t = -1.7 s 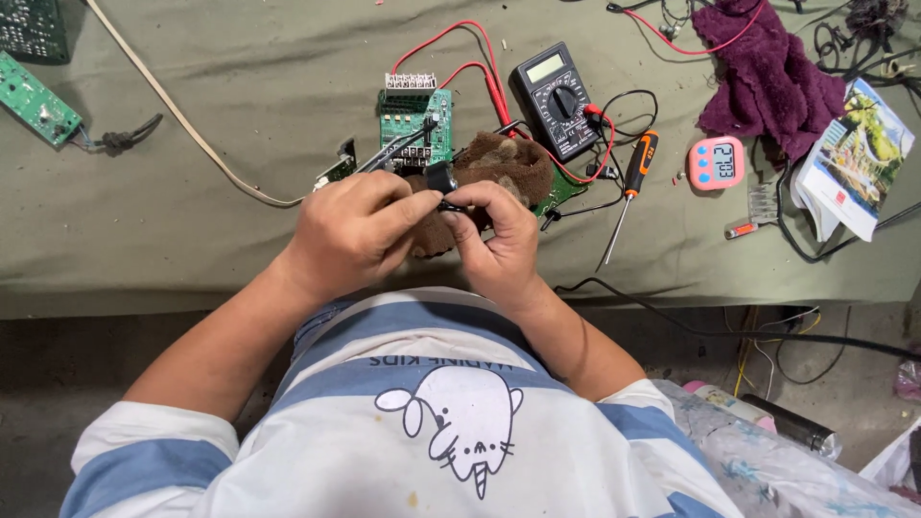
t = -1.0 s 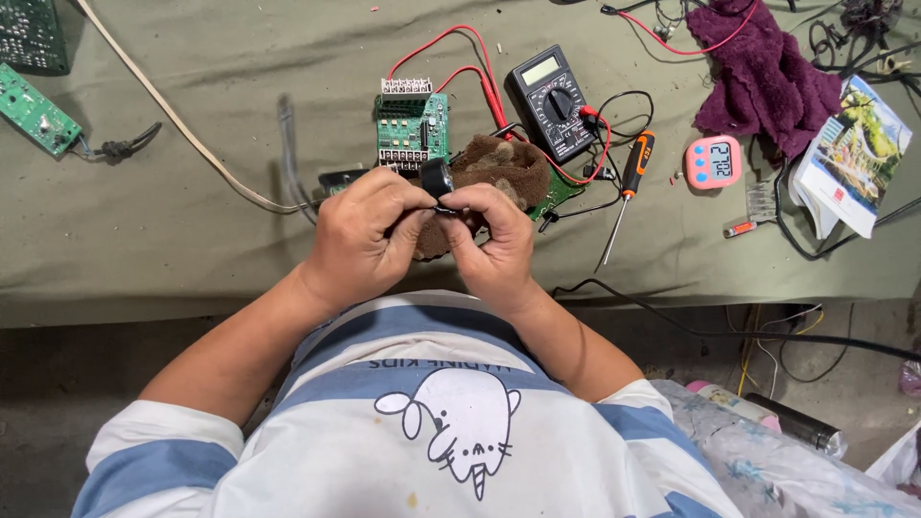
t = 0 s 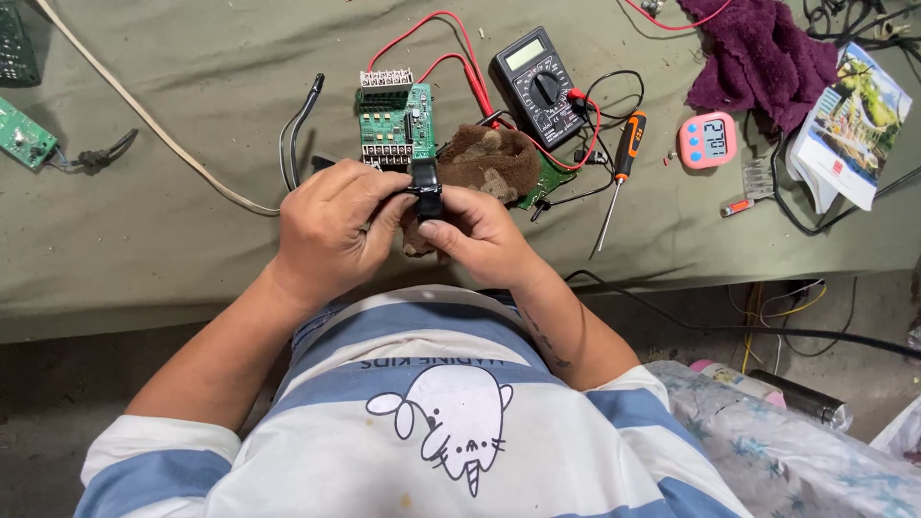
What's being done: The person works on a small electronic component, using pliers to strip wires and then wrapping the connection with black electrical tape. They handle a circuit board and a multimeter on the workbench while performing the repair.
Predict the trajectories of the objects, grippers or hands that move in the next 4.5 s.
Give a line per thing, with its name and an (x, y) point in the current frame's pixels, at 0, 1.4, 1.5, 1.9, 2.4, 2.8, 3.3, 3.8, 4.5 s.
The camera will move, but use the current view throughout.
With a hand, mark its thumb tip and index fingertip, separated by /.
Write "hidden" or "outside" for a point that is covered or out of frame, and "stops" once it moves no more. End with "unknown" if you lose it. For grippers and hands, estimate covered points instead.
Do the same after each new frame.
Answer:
black electrical tape roll: (426, 189) (437, 175) (434, 176) (435, 230) (448, 230) (458, 227) (444, 248) (427, 269) (427, 257)
small green circuit board with black wires: (319, 167) (272, 224) (268, 227) (275, 230) (305, 198) (322, 189) (320, 188) (258, 202) (267, 205)
left hand: (406, 189)/(411, 180) (417, 220)/(414, 230) (410, 215)/(409, 225) (399, 198)/(406, 203) (403, 203)/(414, 198) (406, 212)/(414, 209) (405, 210)/(410, 204) (385, 199)/(395, 192) (393, 197)/(401, 198)
right hand: (423, 223)/(410, 212) (463, 208)/(436, 172) (465, 217)/(443, 182) (430, 288)/(423, 262) (452, 281)/(440, 261) (468, 276)/(454, 257) (441, 300)/(435, 281) (420, 323)/(415, 303) (412, 308)/(415, 290)

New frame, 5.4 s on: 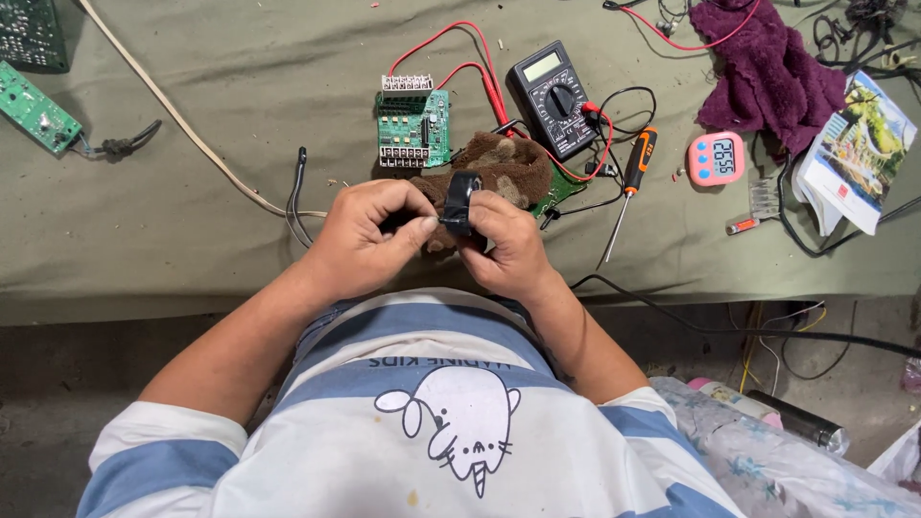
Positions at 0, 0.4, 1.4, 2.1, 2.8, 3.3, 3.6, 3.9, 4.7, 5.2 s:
black electrical tape roll: (460, 201) (470, 194) (444, 207) (454, 200) (448, 205) (442, 207) (445, 208) (437, 208) (363, 188) (353, 181)
small green circuit board with black wires: (301, 230) (312, 214) (404, 251) (409, 240) (297, 235) (407, 247) (394, 244) (289, 224) (358, 227) (377, 221)
left hand: (438, 216)/(440, 219) (449, 217)/(458, 202) (431, 195)/(427, 204) (436, 190)/(434, 178) (431, 191)/(436, 191) (431, 193)/(432, 202) (429, 201)/(435, 190) (411, 189)/(424, 174) (337, 169)/(348, 167) (332, 166)/(332, 163)
right hand: (459, 228)/(447, 220) (461, 222)/(450, 216) (443, 228)/(446, 235) (442, 228)/(445, 224) (436, 234)/(439, 228) (434, 235)/(439, 237) (435, 232)/(438, 238) (432, 235)/(432, 234) (524, 185)/(524, 170) (505, 240)/(503, 229)

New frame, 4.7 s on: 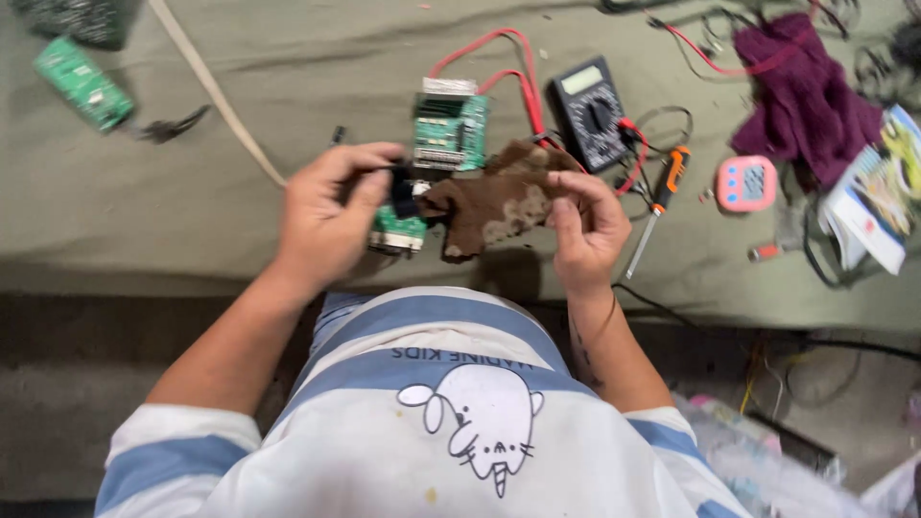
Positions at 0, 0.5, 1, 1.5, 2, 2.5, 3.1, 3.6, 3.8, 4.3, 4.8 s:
black electrical tape roll: (403, 191) (392, 183) (308, 133) (393, 199) (446, 215) (477, 219) (459, 238) (466, 235) (450, 217) (481, 231) (478, 241)
brown patterned cloth: (499, 199) (499, 199) (499, 195) (516, 145) (547, 48) stops
small green circuit board with black wires: (394, 229) (411, 223) (295, 172) (307, 154) (326, 186) (391, 173) (388, 178) (421, 179) (429, 180) (413, 184) (405, 187)
left hand: (380, 172)/(390, 170) (373, 167)/(373, 165) (270, 105)/(258, 98) (383, 183)/(382, 180) (438, 203)/(442, 194) (473, 214)/(479, 200) (451, 201)/(460, 201) (457, 212)/(460, 211) (433, 195)/(439, 193) (469, 217)/(490, 211) (480, 232)/(491, 229)
right hand: (558, 199)/(559, 184) (532, 250)/(531, 240) (548, 186)/(557, 179) (627, 44)/(652, 33) (441, 252)/(446, 204) (460, 250)/(467, 234) (446, 264)/(448, 261) (466, 266)/(466, 245) (522, 244)/(517, 227) (484, 265)/(494, 218) (471, 255)/(461, 245)

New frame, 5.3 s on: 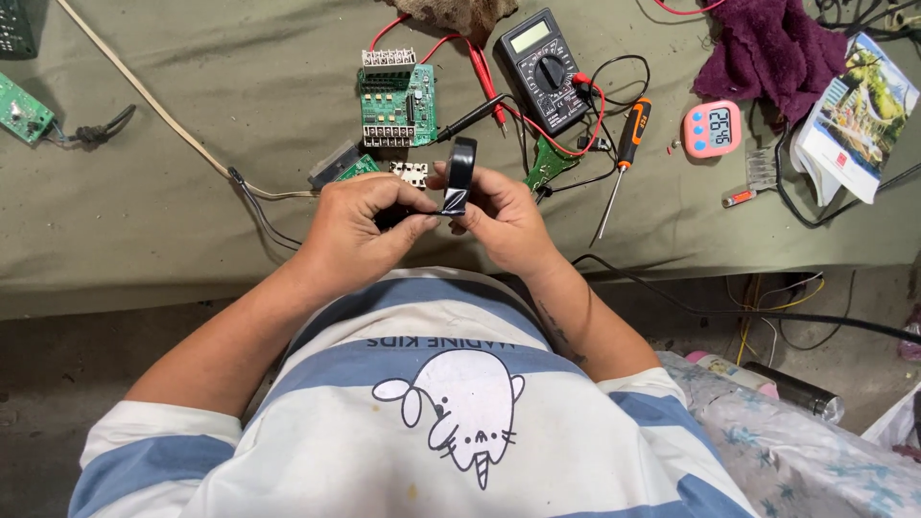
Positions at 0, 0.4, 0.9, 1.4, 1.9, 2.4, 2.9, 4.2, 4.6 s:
black electrical tape roll: (459, 173) (455, 170) (464, 168) (462, 171) (464, 179) (461, 185) (466, 184) (487, 174) (490, 176)
small green circuit board with black wires: (345, 168) (345, 171) (347, 174) (348, 176) (279, 229) (276, 233) (273, 232) (353, 179) (358, 173)
left hand: (432, 214)/(434, 208) (432, 214)/(433, 217) (429, 211)/(434, 210) (433, 220)/(436, 219) (427, 227)/(428, 233) (422, 225)/(424, 229) (433, 224)/(436, 216) (432, 210)/(442, 199) (433, 207)/(436, 209)
right hand: (447, 207)/(440, 168) (440, 202)/(434, 151) (462, 202)/(438, 152) (448, 210)/(441, 152) (444, 223)/(444, 157) (438, 228)/(440, 161) (441, 225)/(445, 165) (461, 214)/(479, 142) (458, 219)/(478, 145)

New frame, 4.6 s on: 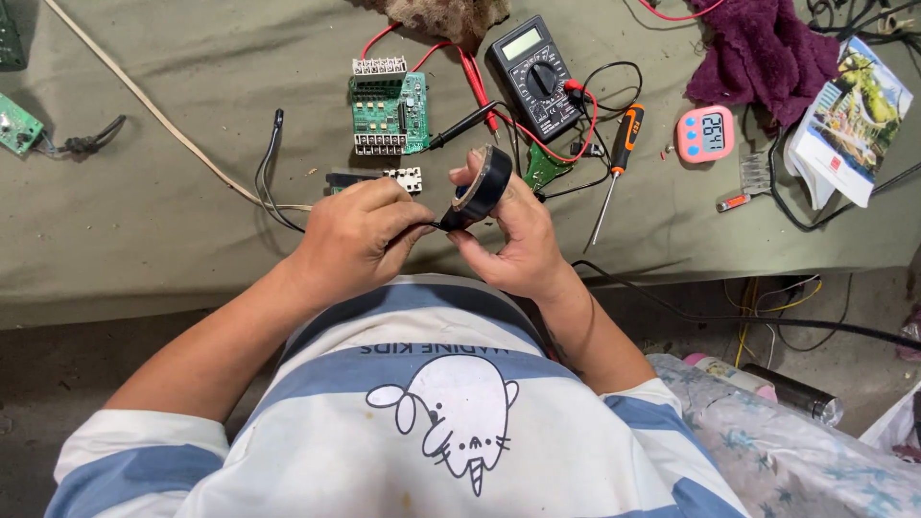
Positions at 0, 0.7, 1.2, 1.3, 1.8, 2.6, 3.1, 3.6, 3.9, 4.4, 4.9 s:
black electrical tape roll: (482, 184) (474, 194) (470, 186) (464, 185) (470, 177) (448, 180) (382, 154) (210, 49) (306, 93) (418, 195) (408, 178)
small green circuit board with black wires: (350, 183) (337, 190) (272, 230) (333, 197) (279, 221) (373, 251) (368, 219) (287, 186) (292, 186) (378, 184) (378, 211)
left hand: (426, 215)/(428, 217) (429, 230)/(427, 235) (428, 227)/(444, 211) (433, 222)/(446, 213) (428, 217)/(441, 204) (424, 226)/(435, 212) (361, 202)/(369, 186) (178, 121)/(176, 100) (275, 151)/(271, 129) (392, 225)/(392, 223) (382, 212)/(384, 208)
right hand: (451, 228)/(469, 154) (447, 235)/(455, 173) (449, 229)/(453, 167) (453, 225)/(449, 165) (465, 213)/(460, 157) (465, 188)/(454, 176) (468, 193)/(460, 179) (452, 209)/(445, 193) (449, 212)/(444, 195) (451, 227)/(446, 210) (453, 227)/(448, 208)

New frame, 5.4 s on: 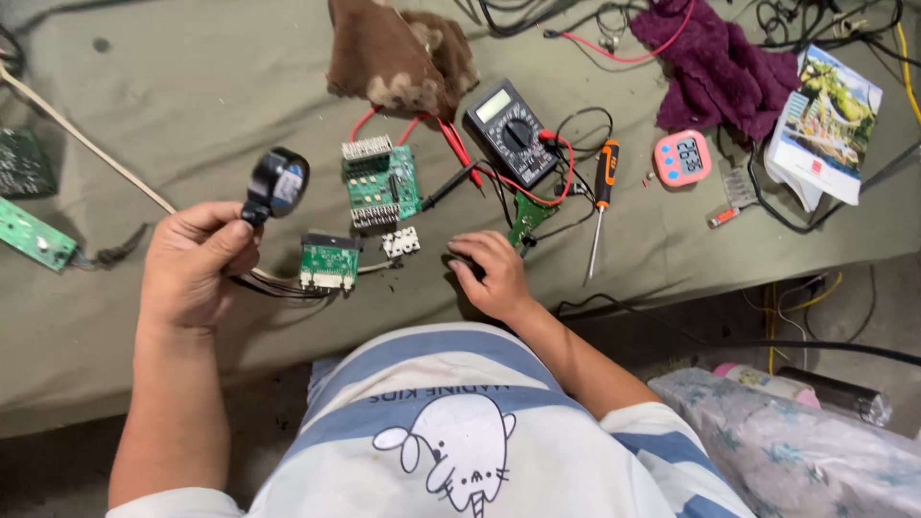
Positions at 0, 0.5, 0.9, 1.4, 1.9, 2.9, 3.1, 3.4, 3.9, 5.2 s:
black electrical tape roll: (279, 183) (331, 206) (332, 210) (336, 214) (333, 215) (327, 218) (326, 219) (327, 220) (332, 223) (340, 226)
small green circuit board with black wires: (330, 263) (352, 267) (347, 267) (352, 268) (358, 265) (356, 264) (356, 262) (358, 263) (356, 264) (352, 268)
left hand: (249, 231)/(258, 216) (310, 235)/(315, 229) (308, 238)/(315, 232) (309, 243)/(316, 235) (301, 242)/(308, 237) (296, 248)/(302, 244) (295, 248)/(302, 245) (291, 247)/(300, 244) (300, 254)/(306, 253) (315, 251)/(319, 245)
right hand: (452, 259)/(450, 247) (446, 258)/(447, 239) (440, 258)/(442, 238) (444, 256)/(446, 240) (456, 255)/(459, 238) (501, 301)/(508, 309) (512, 305)/(522, 313) (500, 290)/(509, 297) (408, 137)/(423, 70) (417, 221)/(419, 198)

